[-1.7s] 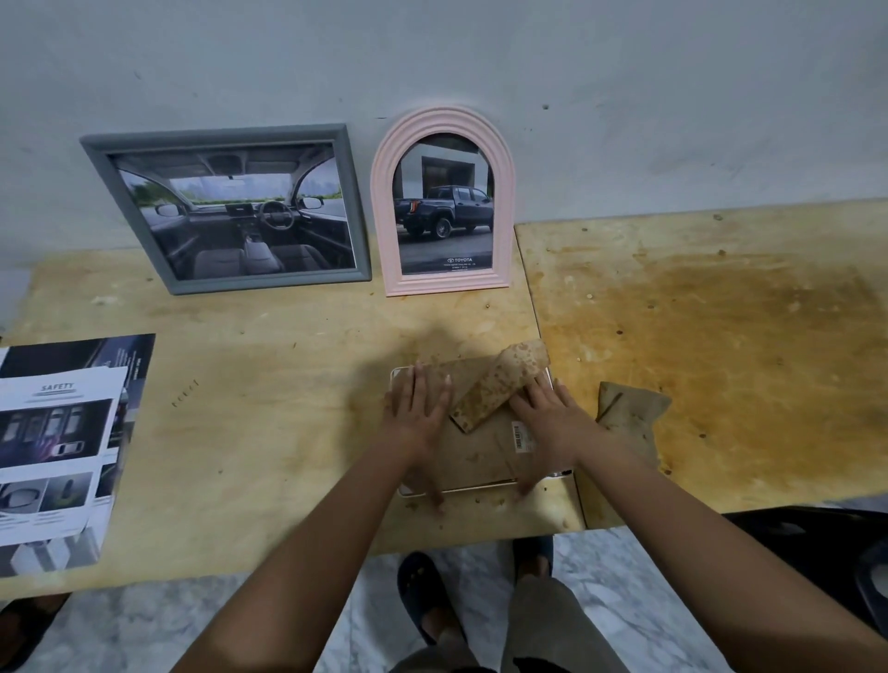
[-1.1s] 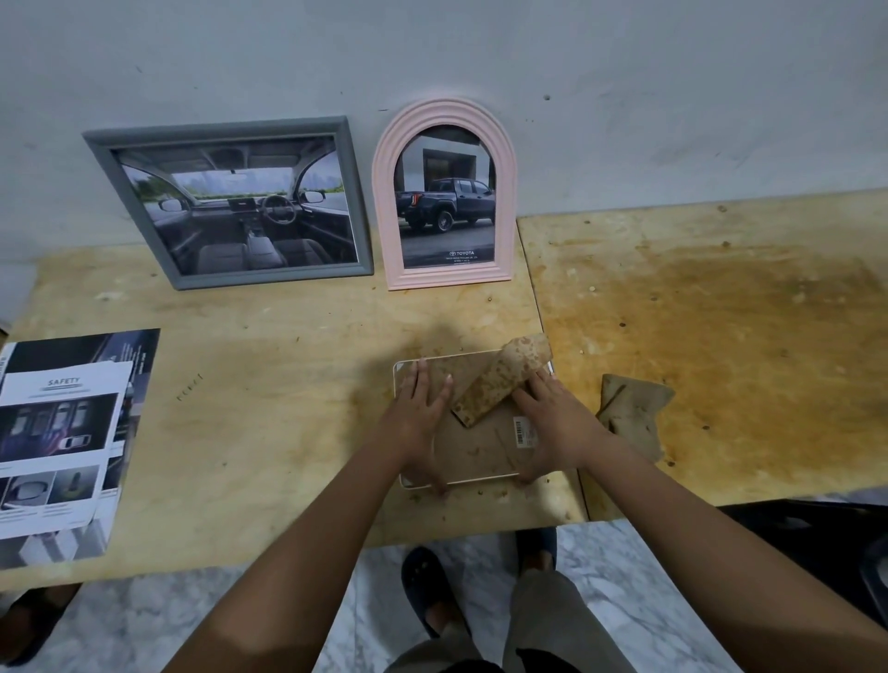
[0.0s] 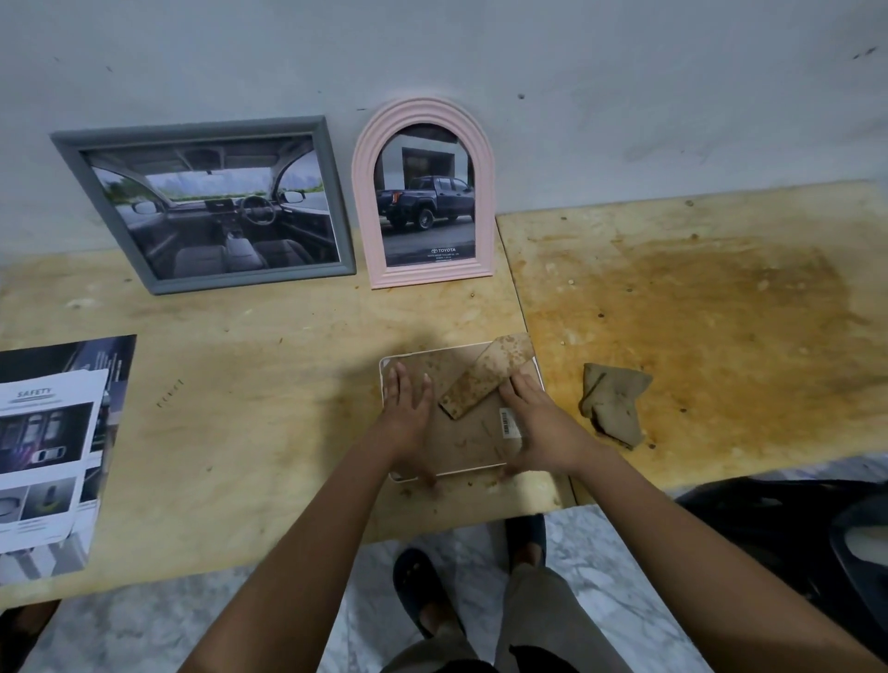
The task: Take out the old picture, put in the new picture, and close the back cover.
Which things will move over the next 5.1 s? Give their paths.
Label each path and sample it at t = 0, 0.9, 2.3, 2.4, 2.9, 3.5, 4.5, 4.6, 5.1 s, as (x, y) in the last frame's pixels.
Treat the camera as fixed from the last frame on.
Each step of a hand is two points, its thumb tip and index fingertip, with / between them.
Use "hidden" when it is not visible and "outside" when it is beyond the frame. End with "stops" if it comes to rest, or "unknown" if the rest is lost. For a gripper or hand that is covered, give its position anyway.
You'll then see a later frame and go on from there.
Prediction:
white photo frame: (463, 411) (464, 409) (463, 410) (462, 409) (461, 410) (463, 410) (447, 316) (447, 347) (446, 390)
left hand: (444, 485)/(425, 373) (485, 447)/(425, 368) (479, 397)/(450, 352) (480, 398)/(451, 351) (481, 399)/(454, 351) (470, 405)/(450, 350) (355, 346)/(346, 323) (347, 370)/(353, 353) (414, 446)/(379, 406)
right hand: (491, 474)/(497, 371) (542, 434)/(553, 420) (496, 393)/(491, 348) (490, 401)/(491, 347) (494, 407)/(498, 355) (553, 413)/(537, 391) (560, 314)/(532, 306) (553, 339)/(531, 330) (534, 406)/(523, 396)

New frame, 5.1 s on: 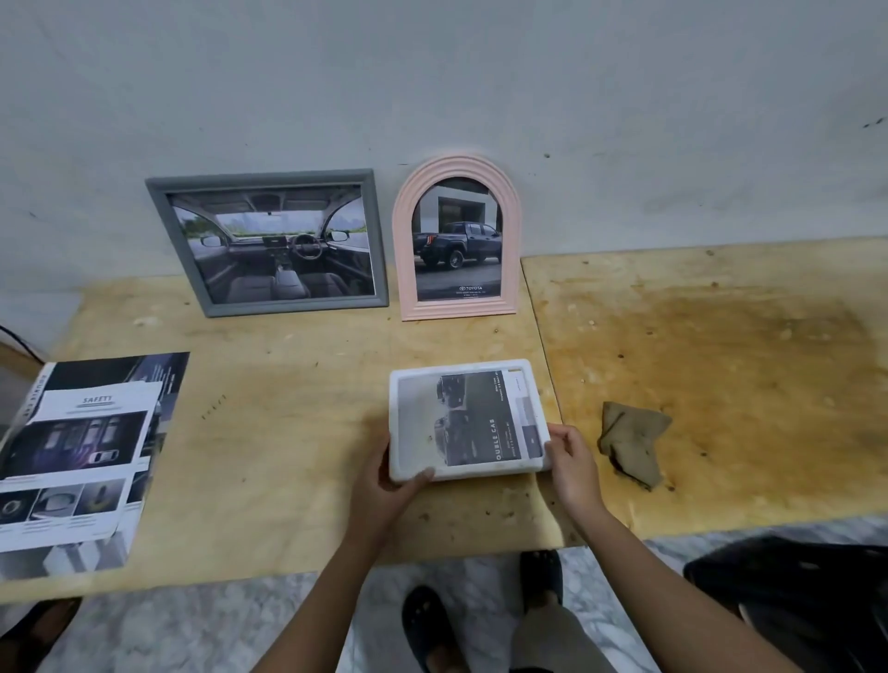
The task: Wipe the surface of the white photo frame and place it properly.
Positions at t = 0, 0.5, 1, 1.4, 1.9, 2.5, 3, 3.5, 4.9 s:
brown cloth: (633, 440) (621, 426) (591, 419) (520, 363) (428, 370) (411, 415) (440, 443) (449, 453) (490, 427)
left hand: (435, 469)/(404, 430) (436, 488)/(383, 442) (416, 476)/(383, 444) (410, 472)/(386, 448) (412, 477)/(386, 450) (406, 478)/(382, 460) (350, 473)/(348, 451) (385, 437)/(364, 420) (390, 440)/(368, 421)
right hand: (553, 439)/(542, 429) (600, 440)/(628, 410) (611, 400)/(602, 407) (498, 364)/(483, 357) (401, 388)/(391, 366) (401, 453)/(382, 436) (393, 468)/(398, 458) (415, 503)/(413, 488) (488, 425)/(478, 424)

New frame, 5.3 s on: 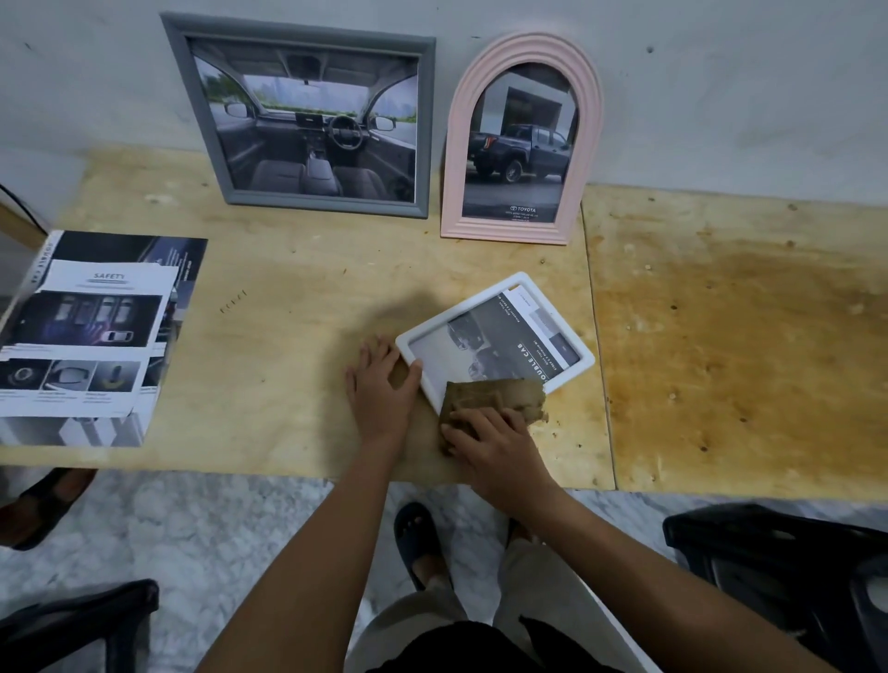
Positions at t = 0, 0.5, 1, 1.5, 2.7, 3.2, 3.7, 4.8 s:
brown cloth: (493, 402) (546, 387) (556, 340) (548, 319) (521, 281) (498, 374) (498, 423) (472, 345)
left hand: (416, 359)/(397, 342) (415, 364)/(393, 342) (438, 375)/(388, 350) (435, 377)/(388, 350) (428, 371)/(385, 349) (428, 373)/(388, 348) (427, 374)/(387, 349) (425, 366)/(388, 351)
right hand: (460, 446)/(450, 433) (536, 433)/(524, 414) (558, 349)/(563, 329) (550, 326)/(544, 294) (533, 261)/(517, 255) (482, 413)/(465, 401) (490, 457)/(459, 451) (472, 362)/(455, 330)

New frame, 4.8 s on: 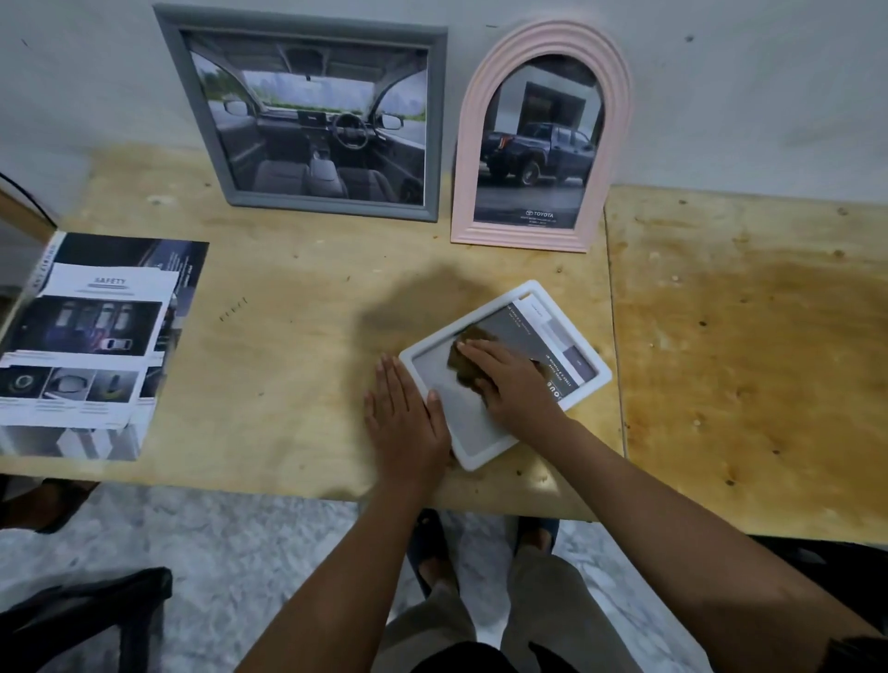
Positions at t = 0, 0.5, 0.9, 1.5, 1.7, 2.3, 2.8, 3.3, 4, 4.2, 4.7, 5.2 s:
white photo frame: (504, 373) (504, 376) (508, 377) (573, 282) (678, 205) (774, 156) (754, 187) (761, 174) (739, 205) (747, 200) (725, 208) (726, 215)
brown cloth: (480, 361) (525, 400) (679, 382) (687, 394) (687, 394) (687, 394) (687, 394) (687, 394) (687, 394) (687, 394) (687, 394) (675, 389)
left hand: (428, 385)/(391, 365) (430, 394)/(390, 365) (460, 411)/(399, 382) (495, 289)/(492, 269) (612, 162)/(628, 141) (775, 33)/(756, 47) (769, 79)/(728, 89) (751, 84)/(721, 87) (713, 133)/(721, 147) (708, 139)/(707, 172) (666, 195)/(663, 197) (589, 358)/(581, 320)
right hand: (479, 380)/(462, 345) (541, 398)/(507, 382) (655, 392)/(675, 348) (597, 364)/(615, 334) (656, 310)/(668, 296) (837, 220)/(777, 231) (764, 209)/(740, 218) (764, 198)/(753, 171) (745, 213)/(736, 223) (813, 185)/(765, 199) (765, 242)/(753, 234) (685, 355)/(699, 328)

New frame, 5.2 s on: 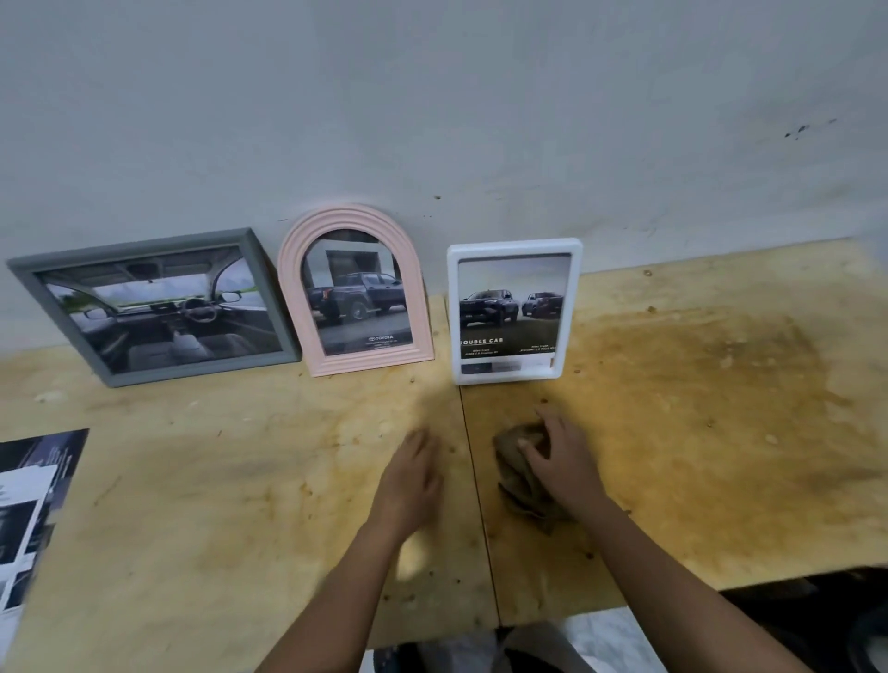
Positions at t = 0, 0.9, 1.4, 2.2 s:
brown cloth: (524, 472) (334, 488) (313, 526) (324, 454)
left hand: (440, 461)/(431, 425) (327, 463)/(324, 450) (289, 486)/(302, 464) (277, 457)/(287, 452)
right hand: (523, 439)/(536, 408) (351, 438)/(348, 432) (329, 455)/(317, 439) (391, 420)/(382, 409)

